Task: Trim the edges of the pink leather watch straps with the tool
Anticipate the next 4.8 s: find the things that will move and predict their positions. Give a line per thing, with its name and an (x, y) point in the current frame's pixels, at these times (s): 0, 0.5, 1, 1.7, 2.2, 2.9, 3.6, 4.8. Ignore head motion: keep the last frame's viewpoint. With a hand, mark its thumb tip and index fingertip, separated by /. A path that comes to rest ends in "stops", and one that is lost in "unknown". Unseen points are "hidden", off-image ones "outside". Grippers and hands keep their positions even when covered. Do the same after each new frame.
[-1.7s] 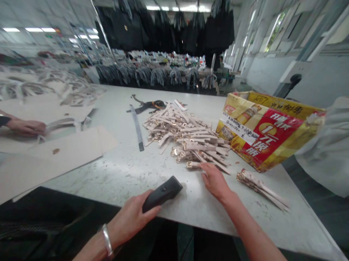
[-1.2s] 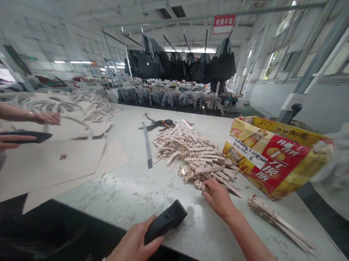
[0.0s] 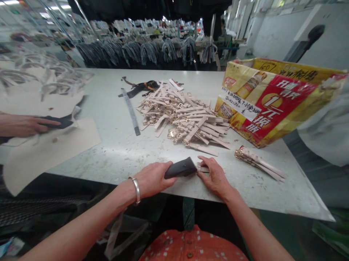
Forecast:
black electric trimmer: (181, 169) (172, 171) (187, 165) (170, 174) (177, 177) (178, 174) (177, 176) (175, 178)
pink leather strap with buckle: (205, 170) (201, 169) (206, 169) (200, 174) (203, 176) stops
left hand: (176, 179)/(173, 175) (169, 181)/(167, 180) (182, 175)/(179, 172) (163, 185)/(160, 185) (170, 187)/(168, 183) (171, 183)/(168, 181) (171, 184)/(170, 183) (170, 189)/(169, 186)
right hand: (200, 173)/(198, 158) (202, 173)/(198, 160) (201, 172)/(198, 158) (202, 175)/(198, 175) (197, 178)/(195, 175) (198, 177)/(196, 178) (203, 176)/(199, 171) (203, 178)/(198, 174)

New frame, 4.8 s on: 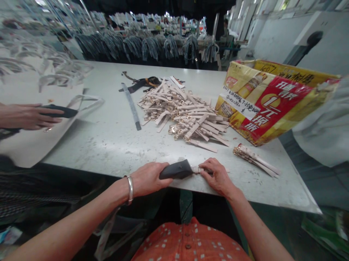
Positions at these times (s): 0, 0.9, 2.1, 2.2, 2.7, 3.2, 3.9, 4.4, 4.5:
black electric trimmer: (176, 170) (165, 168) (167, 174) (168, 173) (164, 173) (168, 172) (182, 167) (163, 169) (165, 170)
pink leather strap with buckle: (203, 170) (253, 147) hidden hidden hidden hidden hidden hidden hidden
left hand: (172, 180)/(170, 177) (162, 178)/(160, 177) (161, 185)/(161, 183) (163, 184)/(162, 182) (158, 183)/(159, 181) (163, 181)/(162, 180) (177, 176)/(174, 172) (158, 180)/(156, 180) (159, 181)/(157, 181)
right hand: (202, 172)/(198, 168) (254, 147)/(253, 145) (194, 170)/(191, 165) (194, 170)/(191, 165) (193, 170)/(183, 166) (194, 173)/(189, 165) (196, 174)/(192, 155) (198, 166)/(194, 166) (197, 168)/(193, 168)

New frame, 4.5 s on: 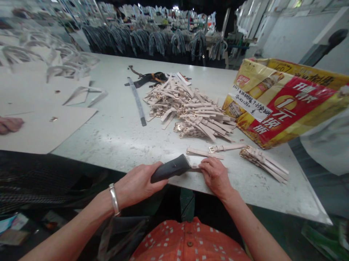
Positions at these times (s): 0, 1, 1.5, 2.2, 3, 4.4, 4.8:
black electric trimmer: (171, 169) (177, 176) (176, 175) (186, 172) (189, 170) (186, 172) (179, 167)
pink leather strap with buckle: (198, 167) (205, 174) (203, 174) (211, 174) (208, 173) (210, 174) (224, 166)
left hand: (165, 179)/(163, 179) (168, 186)/(166, 184) (170, 185)/(167, 184) (180, 182)/(178, 179) (184, 176)/(180, 174) (181, 180)/(178, 179) (176, 177)/(172, 176)
right hand: (203, 169)/(199, 169) (198, 175)/(196, 174) (198, 169)/(198, 171) (208, 171)/(206, 168) (211, 171)/(207, 166) (207, 177)/(205, 171) (226, 169)/(225, 164)

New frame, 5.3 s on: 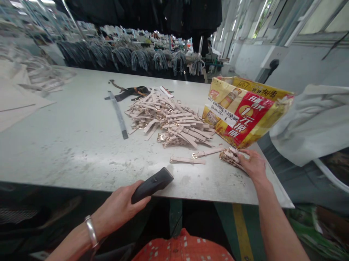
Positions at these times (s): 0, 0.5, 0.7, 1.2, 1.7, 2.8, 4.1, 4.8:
black electric trimmer: (153, 185) (152, 187) (149, 186) (162, 178) (164, 172) (173, 167) (158, 182) (163, 185)
pink leather strap with buckle: (187, 161) (180, 161) (181, 170) (184, 175) (186, 172) (192, 172) (185, 180) (187, 182)
left hand: (149, 196)/(146, 196) (147, 199)/(145, 198) (143, 200)/(143, 198) (157, 187)/(154, 185) (159, 181)/(155, 179) (167, 174)/(164, 172) (151, 194)/(150, 191) (156, 196)/(154, 193)
right hand: (239, 153)/(241, 151) (181, 160)/(181, 154) (180, 172)/(178, 168) (185, 178)/(179, 168) (185, 175)/(183, 171) (192, 172)/(187, 159) (185, 182)/(183, 179) (183, 183)/(184, 183)

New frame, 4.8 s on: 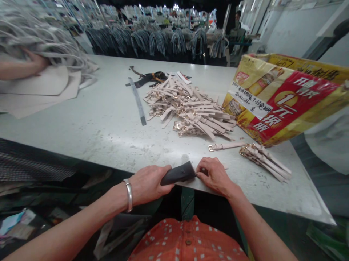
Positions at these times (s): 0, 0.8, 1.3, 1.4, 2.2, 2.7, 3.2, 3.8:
black electric trimmer: (178, 174) (169, 176) (168, 177) (169, 177) (164, 180) (172, 178) (172, 175) (173, 171)
pink leather strap with buckle: (202, 173) (197, 172) (195, 171) (195, 171) (190, 169) (194, 171) (196, 171) (198, 171)
left hand: (171, 185)/(169, 181) (163, 188)/(161, 186) (163, 189)/(161, 186) (163, 189)/(161, 187) (157, 193)/(156, 189) (163, 188)/(163, 184) (163, 183)/(164, 179) (165, 179)/(164, 177)
right hand: (198, 174)/(198, 175) (197, 170)/(191, 170) (192, 172)/(191, 173) (193, 173)/(191, 172) (187, 164)/(187, 169) (195, 175)/(191, 170) stops

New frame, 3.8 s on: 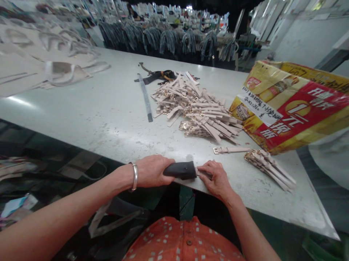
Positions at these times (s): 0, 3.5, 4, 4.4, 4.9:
black electric trimmer: (180, 170) (174, 169) (178, 169) (190, 166) (188, 169)
pink leather strap with buckle: (232, 150) (227, 149) (204, 165) (209, 168) (208, 167)
left hand: (172, 177)/(170, 175) (172, 177)/(173, 177) (172, 179)/(173, 176) (184, 174)/(182, 171) (181, 177)/(179, 174)
right hand: (200, 175)/(197, 171) (234, 145)/(229, 138) (210, 167)/(207, 164) stops

